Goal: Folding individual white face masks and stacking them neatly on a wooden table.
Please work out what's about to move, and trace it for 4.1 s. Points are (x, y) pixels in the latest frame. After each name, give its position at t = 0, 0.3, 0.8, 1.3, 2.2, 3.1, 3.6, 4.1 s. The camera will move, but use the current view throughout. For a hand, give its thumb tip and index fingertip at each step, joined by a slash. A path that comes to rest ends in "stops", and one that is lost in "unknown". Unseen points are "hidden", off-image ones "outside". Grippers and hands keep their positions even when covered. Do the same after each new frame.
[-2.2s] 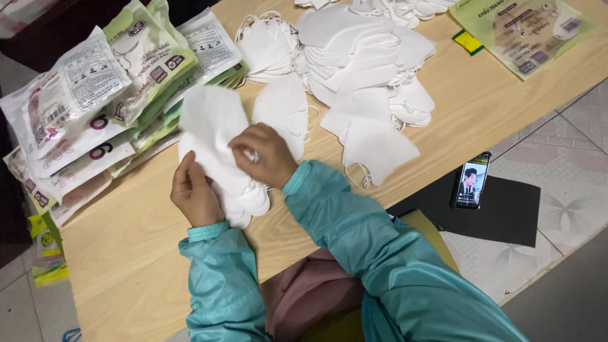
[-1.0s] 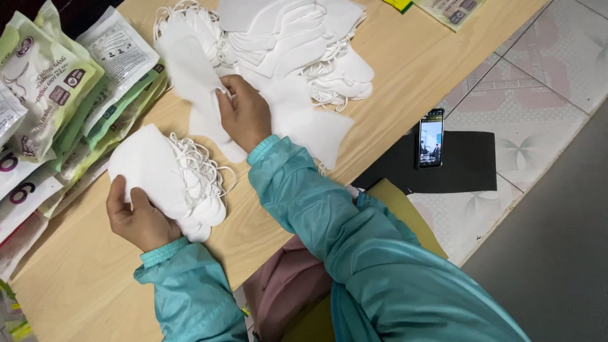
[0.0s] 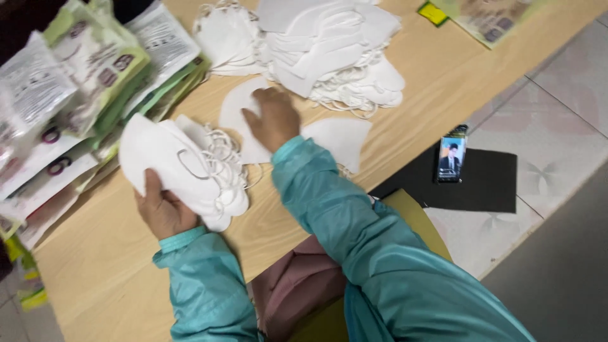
stack of white face masks: (181, 173) (188, 171) (192, 170) (197, 178) (161, 164) (94, 212) (175, 168) (200, 165)
pile of white face masks: hidden hidden hidden hidden (219, 175) (200, 154) (246, 98) (243, 102)
white face mask: (242, 106) (240, 107) (233, 96) (194, 124) (155, 158) hidden hidden hidden
left hand: (147, 170)/(139, 162) (160, 174)/(120, 169) (166, 177)/(159, 167) (145, 174)/(160, 163) (133, 179)/(140, 163) (111, 218)/(110, 180) (166, 172)/(156, 161) (180, 171)/(175, 160)
right hand: (245, 111)/(253, 95) (252, 119)/(262, 90) (255, 97)/(256, 89) (221, 108)/(227, 92) (240, 182)/(232, 157) (198, 220)/(179, 193) (232, 152)/(226, 122) (245, 114)/(246, 87)

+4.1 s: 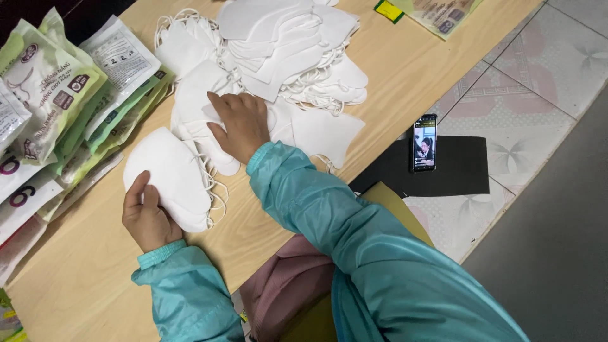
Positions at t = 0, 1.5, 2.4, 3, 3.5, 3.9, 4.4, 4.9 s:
stack of white face masks: (171, 179) (176, 193) (165, 180) (169, 185) (169, 186) (176, 181) (177, 183) (175, 194)
white face mask: (204, 95) (168, 155) (161, 175) hidden hidden hidden hidden hidden
white face mask: hidden hidden (205, 102) (178, 120) (159, 168) (172, 171) hidden hidden
white face mask: hidden hidden hidden hidden hidden (200, 106) (186, 100) (148, 144)
left hand: (151, 187)/(144, 176) (121, 182)/(145, 177) (143, 186)/(136, 178) (139, 182)/(144, 178) (141, 181)/(148, 179) (151, 184)/(129, 182) (144, 184)/(141, 177) (119, 189)/(143, 178)
right hand: (211, 122)/(209, 95) (186, 176)/(178, 161) (219, 130)/(219, 110) (194, 141)/(189, 138) (171, 188)/(171, 179) (225, 125)/(222, 104) (214, 122)/(211, 117) (180, 168)/(176, 167)

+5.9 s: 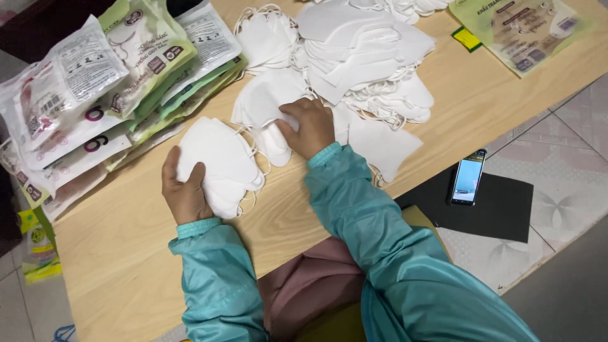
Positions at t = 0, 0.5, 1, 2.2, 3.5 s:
stack of white face masks: (220, 165) (230, 178) (227, 170) (229, 173) (237, 167)
white face mask: (266, 97) (219, 135) (220, 155) hidden hidden
white face mask: hidden hidden (267, 100) (223, 146) (232, 157)
left hand: (200, 165)/(173, 150) (202, 153)/(212, 154) (202, 161)/(199, 157) (207, 155)/(213, 156) (214, 162)/(206, 151)
right hand: (280, 122)/(282, 109) (237, 154)/(231, 143) (249, 138)/(248, 126) (225, 170)/(222, 167) (270, 122)/(274, 121)

